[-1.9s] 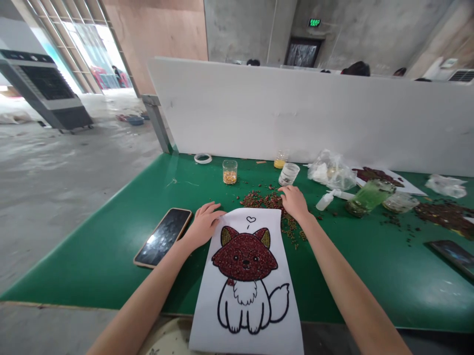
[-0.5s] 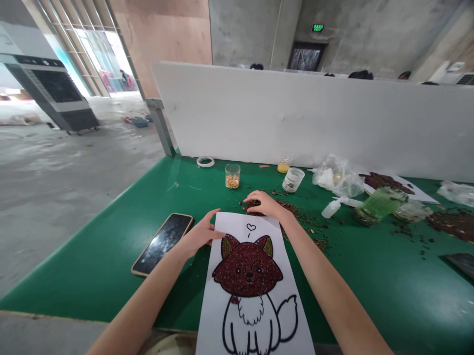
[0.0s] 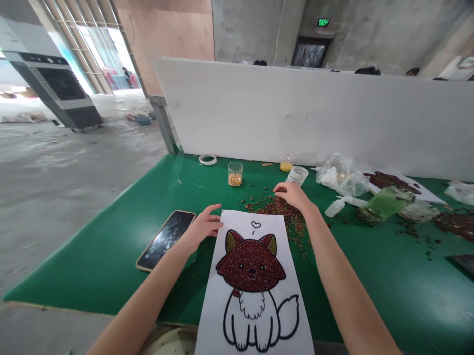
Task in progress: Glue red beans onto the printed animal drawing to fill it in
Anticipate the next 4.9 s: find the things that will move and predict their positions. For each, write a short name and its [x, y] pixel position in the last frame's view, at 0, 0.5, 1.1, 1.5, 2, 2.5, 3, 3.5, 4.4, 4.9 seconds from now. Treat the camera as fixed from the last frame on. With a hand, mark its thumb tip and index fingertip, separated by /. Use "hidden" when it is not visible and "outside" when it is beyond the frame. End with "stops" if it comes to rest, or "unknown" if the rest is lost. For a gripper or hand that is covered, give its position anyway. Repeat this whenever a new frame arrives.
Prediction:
left hand: [225, 223]/[222, 207] [216, 218]/[222, 216] [221, 231]/[240, 223] [225, 232]/[244, 225] stops
right hand: [275, 194]/[273, 194] [265, 203]/[262, 200] [264, 211]/[262, 210] [267, 212]/[266, 212] [261, 209]/[261, 211] [263, 209]/[262, 213] [245, 260]/[242, 268] [243, 297]/[239, 306] [240, 294]/[239, 305] [243, 291]/[240, 301]

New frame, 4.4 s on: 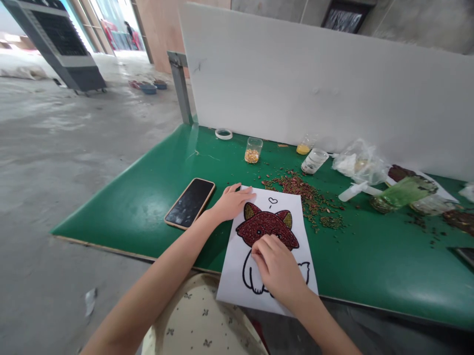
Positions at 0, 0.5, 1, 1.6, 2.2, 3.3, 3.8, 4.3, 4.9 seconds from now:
left hand: [244, 199]/[256, 197] [244, 199]/[256, 198] [244, 199]/[256, 197] [244, 198]/[256, 197] [244, 198]/[256, 197] [244, 198]/[255, 196] [246, 196]/[256, 193] [263, 195]/[265, 185] [271, 210]/[277, 196]
right hand: [258, 252]/[257, 260] [260, 250]/[259, 257] [257, 250]/[255, 257] [257, 251]/[255, 257] [291, 232]/[285, 237] [328, 190]/[330, 196] [318, 192]/[316, 198] [281, 182]/[261, 187] [273, 196]/[260, 201]

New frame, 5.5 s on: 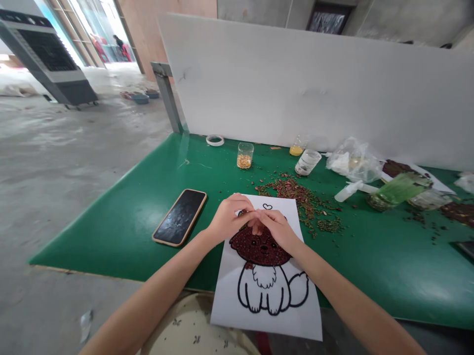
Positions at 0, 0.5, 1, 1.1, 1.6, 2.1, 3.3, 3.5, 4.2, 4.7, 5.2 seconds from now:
left hand: [262, 213]/[255, 220] [254, 205]/[255, 212] [237, 202]/[236, 207] [232, 202]/[232, 206] [243, 200]/[251, 197] [263, 215]/[262, 218] [229, 188]/[231, 200] [231, 194]/[232, 199] [233, 202]/[245, 200] [258, 217]/[257, 214] [257, 215]/[254, 217]
right hand: [256, 211]/[251, 226] [262, 204]/[256, 219] [282, 191]/[272, 207] [287, 190]/[275, 205] [308, 182]/[302, 209] [291, 190]/[283, 221] [275, 209]/[274, 202] [275, 216]/[273, 204] [283, 218]/[276, 208] [266, 221]/[261, 209] [267, 222]/[263, 210]

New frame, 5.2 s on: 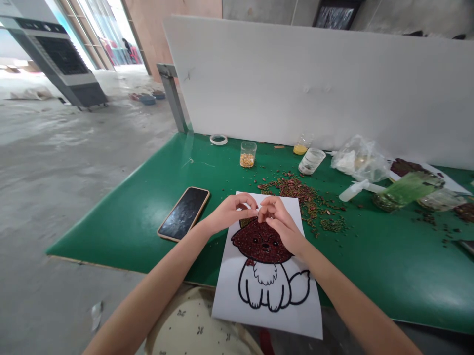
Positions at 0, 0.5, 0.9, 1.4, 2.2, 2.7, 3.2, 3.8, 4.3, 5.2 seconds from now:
left hand: [259, 212]/[255, 214] [239, 188]/[241, 193] [235, 187]/[237, 196] [228, 193]/[234, 196] [229, 193]/[235, 193] [228, 196]/[236, 193] [237, 191]/[238, 193] [237, 192]/[238, 193] stops
right hand: [268, 220]/[264, 208] [272, 209]/[270, 204] [269, 210]/[267, 206] [278, 198]/[279, 196] [274, 182]/[273, 185] [276, 182]/[274, 181] [261, 241]/[258, 248] [255, 267]/[253, 273] stops

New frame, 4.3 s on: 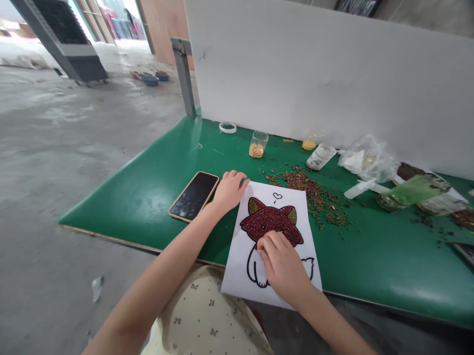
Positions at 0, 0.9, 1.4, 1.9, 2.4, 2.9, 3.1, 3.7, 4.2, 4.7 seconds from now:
left hand: [248, 180]/[247, 180] [248, 182]/[246, 180] [244, 181]/[244, 186] stops
right hand: [264, 248]/[261, 255] [264, 249]/[260, 255] [300, 223]/[293, 225] [316, 163]/[314, 165] [299, 168]/[298, 170] [299, 165]/[297, 168] [278, 174]/[277, 177] [263, 250]/[262, 257] stops

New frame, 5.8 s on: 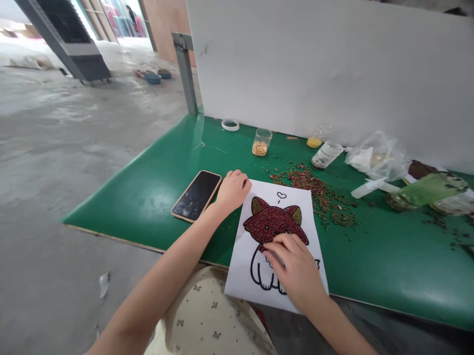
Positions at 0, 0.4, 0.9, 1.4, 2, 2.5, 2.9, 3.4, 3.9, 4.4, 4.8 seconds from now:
paper with fox drawing: [276, 240] [276, 240] [276, 240] [276, 240] [276, 240] [280, 242] [284, 245] stops
small white glue bottle: [364, 188] [364, 188] [364, 188] [364, 188] [351, 177] [285, 203] [291, 216] [284, 221] [282, 224] [281, 227] [280, 230]
left hand: [247, 180]/[247, 188] [247, 180]/[247, 189] [248, 185]/[248, 188] [238, 177]/[238, 163] [247, 175]/[245, 161] [273, 206]/[290, 187] [295, 221]/[294, 208] [292, 231]/[278, 214] [286, 231]/[279, 216] [286, 236]/[278, 221] [285, 237]/[276, 223]
right hand: [269, 250]/[264, 247] [274, 249]/[269, 243] [318, 224]/[312, 226] [375, 182]/[393, 180] [343, 180]/[351, 177] [273, 206]/[280, 201] [288, 210]/[290, 203] [279, 239]/[276, 200] [274, 233]/[272, 209] [273, 236]/[274, 216] [272, 236]/[276, 218]

